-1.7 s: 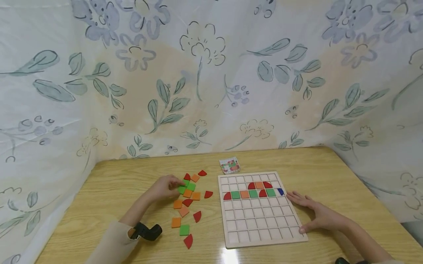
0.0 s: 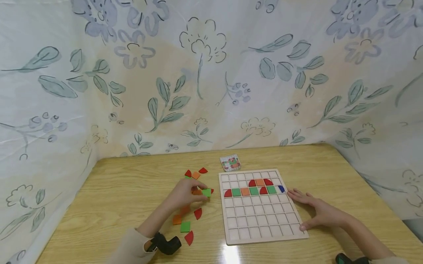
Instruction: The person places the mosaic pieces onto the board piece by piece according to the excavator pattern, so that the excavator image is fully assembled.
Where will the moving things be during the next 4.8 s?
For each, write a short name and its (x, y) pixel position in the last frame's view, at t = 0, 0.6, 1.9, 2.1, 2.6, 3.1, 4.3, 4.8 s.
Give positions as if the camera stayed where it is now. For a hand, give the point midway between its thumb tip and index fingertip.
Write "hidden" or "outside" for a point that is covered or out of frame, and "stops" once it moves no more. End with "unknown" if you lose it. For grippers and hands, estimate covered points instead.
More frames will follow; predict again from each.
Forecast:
green square tile: (207, 193) (229, 202) stops
salmon orange square tile: (196, 175) hidden (196, 176) (196, 176) (196, 177) (197, 178) (223, 205) (230, 212)
left hand: (209, 196) (231, 205) (203, 177) (200, 175) (199, 178) (200, 179) (227, 208) (235, 216)

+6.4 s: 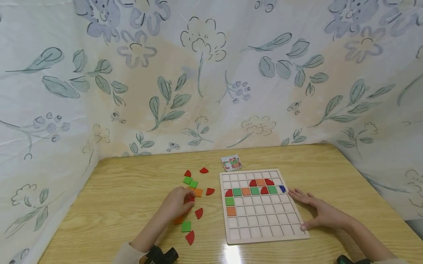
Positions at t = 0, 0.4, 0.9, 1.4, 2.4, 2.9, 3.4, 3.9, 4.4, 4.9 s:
red quarter-circle tile: (190, 199) (193, 202) (193, 203) (204, 203) (233, 221) stops
left hand: (196, 202) (196, 204) (195, 206) (207, 207) (236, 223) (237, 222) (229, 211) (211, 191) (212, 193) (215, 196)

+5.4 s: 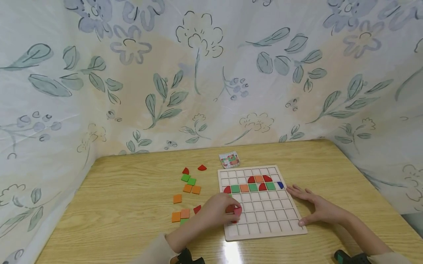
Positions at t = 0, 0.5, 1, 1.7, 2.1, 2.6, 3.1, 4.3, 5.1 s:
green square tile: (184, 222) (184, 222) (184, 222) (184, 222) (184, 222) (184, 222) (185, 224) (251, 196) (256, 196)
left hand: (241, 214) (246, 221) (245, 220) (241, 211) (211, 199) (188, 223) (187, 228) (254, 199) (261, 200)

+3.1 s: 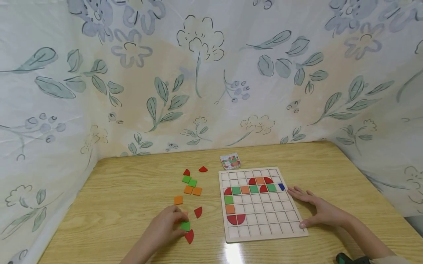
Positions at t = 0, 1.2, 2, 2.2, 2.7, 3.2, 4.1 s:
green square tile: (186, 227) (252, 198) (257, 198) stops
left hand: (188, 230) (255, 201) (262, 202) (262, 203) (262, 196) (233, 184) (189, 184)

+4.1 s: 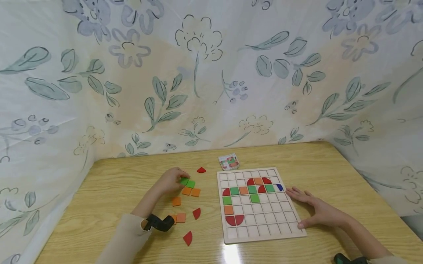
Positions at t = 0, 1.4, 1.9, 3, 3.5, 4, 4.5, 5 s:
green square tile: (184, 182) (227, 184) (261, 194) (264, 197) stops
left hand: (187, 184) (232, 187) (265, 197) (269, 200) (233, 186) (198, 181) (194, 179) (190, 183)

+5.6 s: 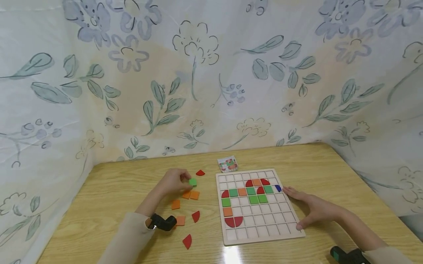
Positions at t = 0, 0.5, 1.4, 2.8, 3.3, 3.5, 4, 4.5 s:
green square tile: (193, 182) (224, 188) (272, 197) stops
left hand: (193, 185) (225, 192) (272, 200) (223, 188) (186, 197) (184, 209) (184, 223) (183, 224)

